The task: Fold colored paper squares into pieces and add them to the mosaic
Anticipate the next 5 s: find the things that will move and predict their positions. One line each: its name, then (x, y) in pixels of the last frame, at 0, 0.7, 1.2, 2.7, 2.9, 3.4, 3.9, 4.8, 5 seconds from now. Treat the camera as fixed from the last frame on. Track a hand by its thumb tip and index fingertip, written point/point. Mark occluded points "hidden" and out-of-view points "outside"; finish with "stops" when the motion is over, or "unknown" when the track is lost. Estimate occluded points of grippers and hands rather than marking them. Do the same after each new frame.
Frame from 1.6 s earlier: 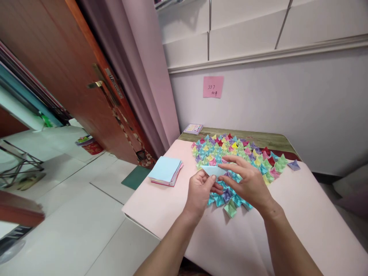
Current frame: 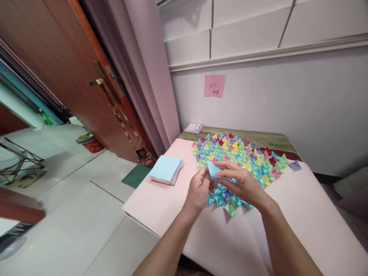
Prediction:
left hand: (212, 173)/(217, 173) (225, 179)/(225, 177) (222, 174)/(221, 176) (217, 170)/(217, 173) (217, 170)/(218, 173) (213, 167)/(216, 172) (217, 169)/(220, 173) (222, 174)/(219, 175) (223, 174)/(221, 175)
right hand: (220, 179)/(213, 179) (221, 173)/(223, 168) (221, 173)/(222, 171) (219, 176)/(221, 171) (218, 175)/(223, 174) (218, 177)/(219, 174) (218, 173)/(223, 177) (222, 173)/(221, 171) (218, 175)/(220, 176)

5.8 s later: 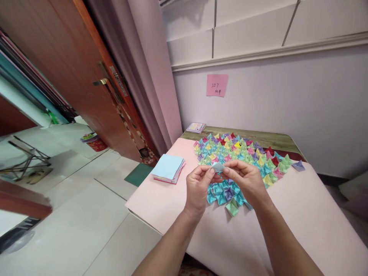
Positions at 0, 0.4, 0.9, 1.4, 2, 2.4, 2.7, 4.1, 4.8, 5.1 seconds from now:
small light blue folded paper piece: (218, 168) (218, 168) (218, 173) (219, 169) (219, 170) (218, 172) (220, 174) (220, 174) (217, 175) (217, 176)
left hand: (216, 169)/(216, 170) (218, 171)/(212, 167) (221, 173)/(219, 177) (219, 172)/(216, 171) (220, 173)/(215, 173) (217, 169)/(214, 180) (223, 173)/(222, 179) (217, 173)/(219, 172) (220, 176)/(220, 176) (216, 175)/(217, 182)
right hand: (223, 171)/(223, 169) (219, 173)/(222, 165) (220, 173)/(221, 173) (222, 168)/(224, 169) (222, 169)/(224, 168) (218, 171)/(220, 172) (221, 171)/(220, 167) (224, 172)/(223, 173) (222, 174)/(219, 175) (221, 175)/(220, 178)

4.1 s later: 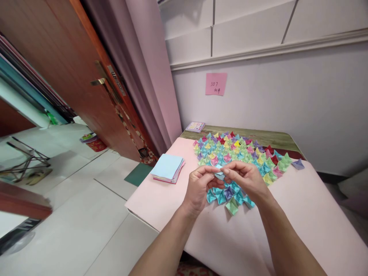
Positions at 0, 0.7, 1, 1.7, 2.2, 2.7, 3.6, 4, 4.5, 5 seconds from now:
small light blue folded paper piece: (220, 173) (216, 174) (216, 175) (213, 181) (211, 173) (205, 178) (205, 178) (231, 161) (225, 172) (189, 142)
left hand: (216, 172)/(219, 171) (219, 176)/(219, 175) (215, 174)/(216, 182) (207, 166)/(218, 173) (211, 175)/(210, 163) (209, 171)/(206, 169) (207, 167)/(208, 170) (193, 170)/(195, 171) (187, 189)/(190, 193) (185, 192)/(188, 197)
right hand: (223, 171)/(222, 172) (221, 173)/(218, 174) (220, 174)/(219, 178) (222, 167)/(220, 170) (215, 176)/(215, 173) (211, 179)/(211, 181) (208, 182)/(214, 186) (237, 164)/(238, 170) (227, 177)/(230, 181) (188, 143)/(191, 141)

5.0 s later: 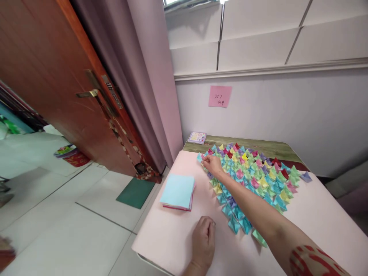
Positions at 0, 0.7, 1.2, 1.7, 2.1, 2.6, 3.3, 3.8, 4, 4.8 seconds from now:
light blue paper square: (178, 191) (178, 191) (178, 191) (178, 191) (179, 189) (182, 182) (245, 209) (248, 213) (251, 217) (238, 200)
left hand: (212, 223)/(216, 229) (211, 225)/(215, 230) (214, 222)/(215, 218) (194, 198)/(184, 187) (190, 195)/(184, 191) (189, 192)/(192, 190) (222, 216)/(224, 193) (237, 219)/(235, 209) (242, 223)/(239, 213) (233, 202)/(227, 193)
right hand: (201, 161)/(203, 158) (199, 164)/(201, 163) (254, 231)/(253, 228) unknown

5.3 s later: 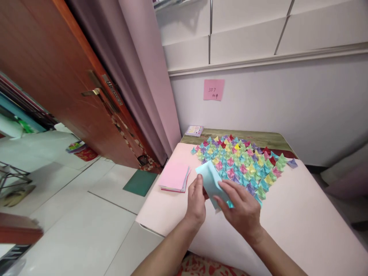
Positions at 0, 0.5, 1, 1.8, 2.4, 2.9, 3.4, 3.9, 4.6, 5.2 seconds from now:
light blue paper square: (213, 182) (215, 192) (223, 174) (218, 185) (221, 184) (225, 188) (226, 186) (227, 188) (227, 193) (228, 198)
left hand: (202, 176)/(211, 178) (217, 182)/(217, 178) (218, 189)/(223, 185) (222, 188)/(221, 186) (227, 191)/(226, 189) (220, 183)/(221, 179) (224, 192)/(222, 193) (223, 193)/(222, 193) (224, 196)/(224, 197) (228, 201)/(226, 205)
right hand: (218, 197)/(218, 183) (226, 187)/(225, 184) (223, 181)/(224, 182) (234, 195)/(229, 193) (229, 188)/(228, 187) (228, 190)/(228, 195) (230, 191)/(234, 177) (225, 201)/(230, 189) (225, 192)/(233, 193) (230, 190)/(229, 187)

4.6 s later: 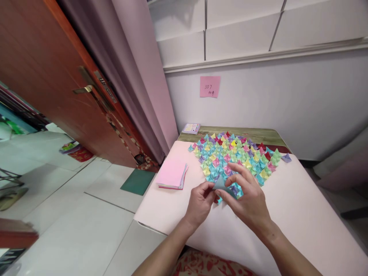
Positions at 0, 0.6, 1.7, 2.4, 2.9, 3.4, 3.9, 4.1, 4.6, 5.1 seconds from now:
light blue paper square: (223, 188) (224, 193) (225, 198) (228, 206) (228, 207) (228, 209) (227, 209) (225, 207) (226, 212) (204, 171)
left hand: (220, 190)/(220, 192) (224, 195)/(222, 200) (224, 201)/(221, 204) (226, 207)/(223, 209) (225, 208)/(223, 209) (224, 212)/(222, 212) (221, 218)/(222, 212) (219, 217)/(221, 210) (216, 216)/(225, 199) (212, 178)/(215, 183)
right hand: (221, 187)/(229, 188) (226, 185)/(224, 182) (227, 185)/(225, 183) (225, 187)/(224, 189) (224, 186)/(223, 189) (223, 191)/(221, 191) (225, 208)/(222, 203) (221, 208)/(220, 202) (217, 206)/(217, 204) (228, 176)/(223, 175)

